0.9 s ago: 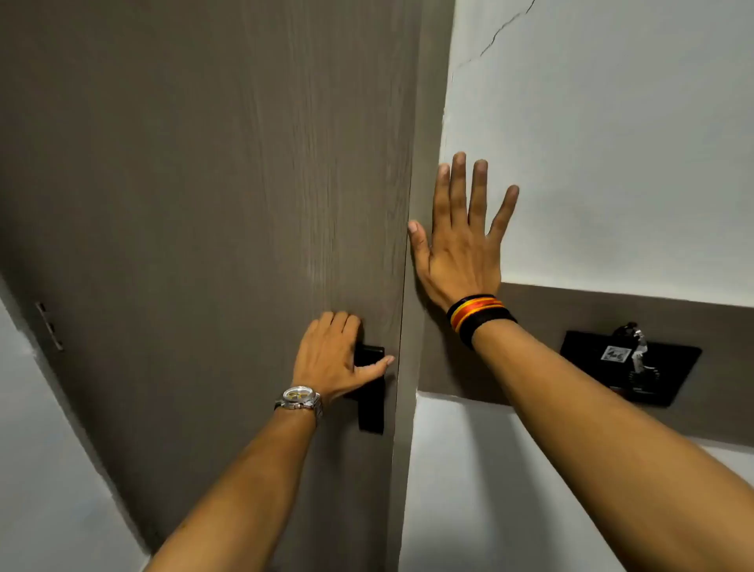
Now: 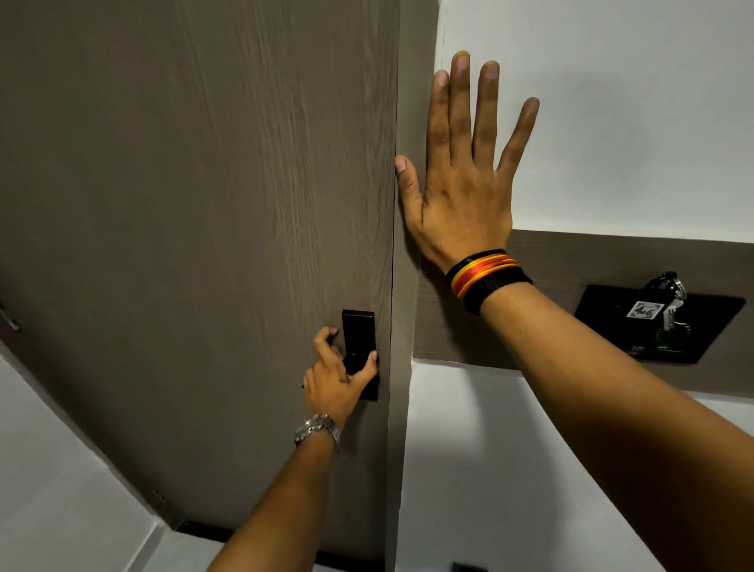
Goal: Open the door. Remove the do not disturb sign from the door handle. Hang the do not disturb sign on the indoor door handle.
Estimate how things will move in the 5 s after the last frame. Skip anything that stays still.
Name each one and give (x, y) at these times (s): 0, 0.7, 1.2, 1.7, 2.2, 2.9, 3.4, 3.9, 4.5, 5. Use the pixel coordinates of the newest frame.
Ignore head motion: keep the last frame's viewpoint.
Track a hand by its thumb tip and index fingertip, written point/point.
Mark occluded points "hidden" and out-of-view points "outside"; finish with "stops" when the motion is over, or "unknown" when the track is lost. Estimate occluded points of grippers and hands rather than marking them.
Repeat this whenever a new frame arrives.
brown wooden door with black lever handle: (218, 259) (177, 261) (121, 282) (52, 348) outside outside outside (60, 300) (149, 271) (172, 259)
white do not disturb sign: hidden hidden (357, 491) (296, 561) outside outside (212, 492) (361, 330) (457, 192) (456, 189)
left hand: (374, 356)/(332, 332) (353, 406)/(317, 382) (299, 496)/(266, 489) outside/(207, 537) outside outside outside outside/(188, 560) (346, 427)/(305, 415) (364, 380)/(327, 384)
right hand: (404, 149)/(454, 77) (406, 151)/(452, 76) (398, 190)/(428, 110) (314, 553)/(290, 497) outside outside (181, 486)/(214, 469) (302, 299)/(360, 299) (407, 146)/(471, 148) (405, 149)/(467, 147)

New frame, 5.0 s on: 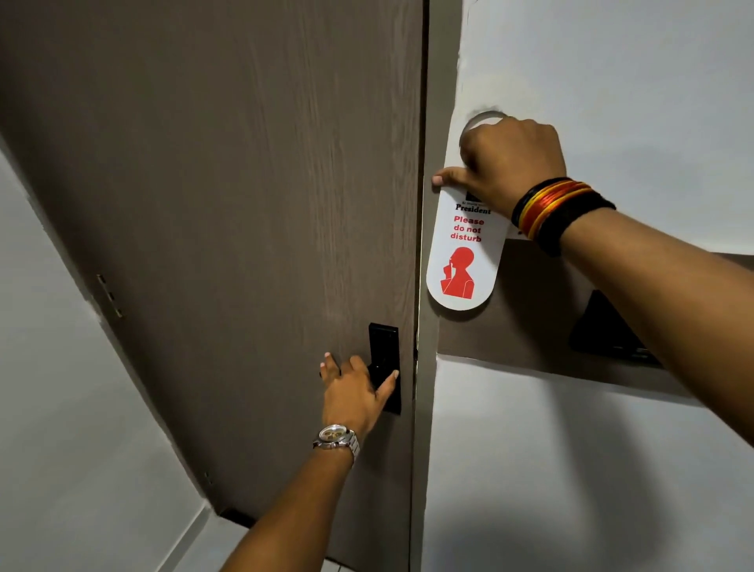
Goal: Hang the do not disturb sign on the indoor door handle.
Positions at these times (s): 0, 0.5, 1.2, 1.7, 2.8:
brown wooden door with black lever handle: (247, 259) (253, 244) (225, 225) (225, 225) hidden
white do not disturb sign: (472, 206) (473, 207) (462, 220) (590, 257) outside
left hand: (394, 371)/(361, 374) (400, 358)/(368, 359) (413, 253)/(412, 258) (557, 281)/(569, 278) outside
right hand: (430, 175)/(482, 172) (430, 175)/(483, 168) (420, 188)/(471, 181) (652, 286)/(648, 279) outside

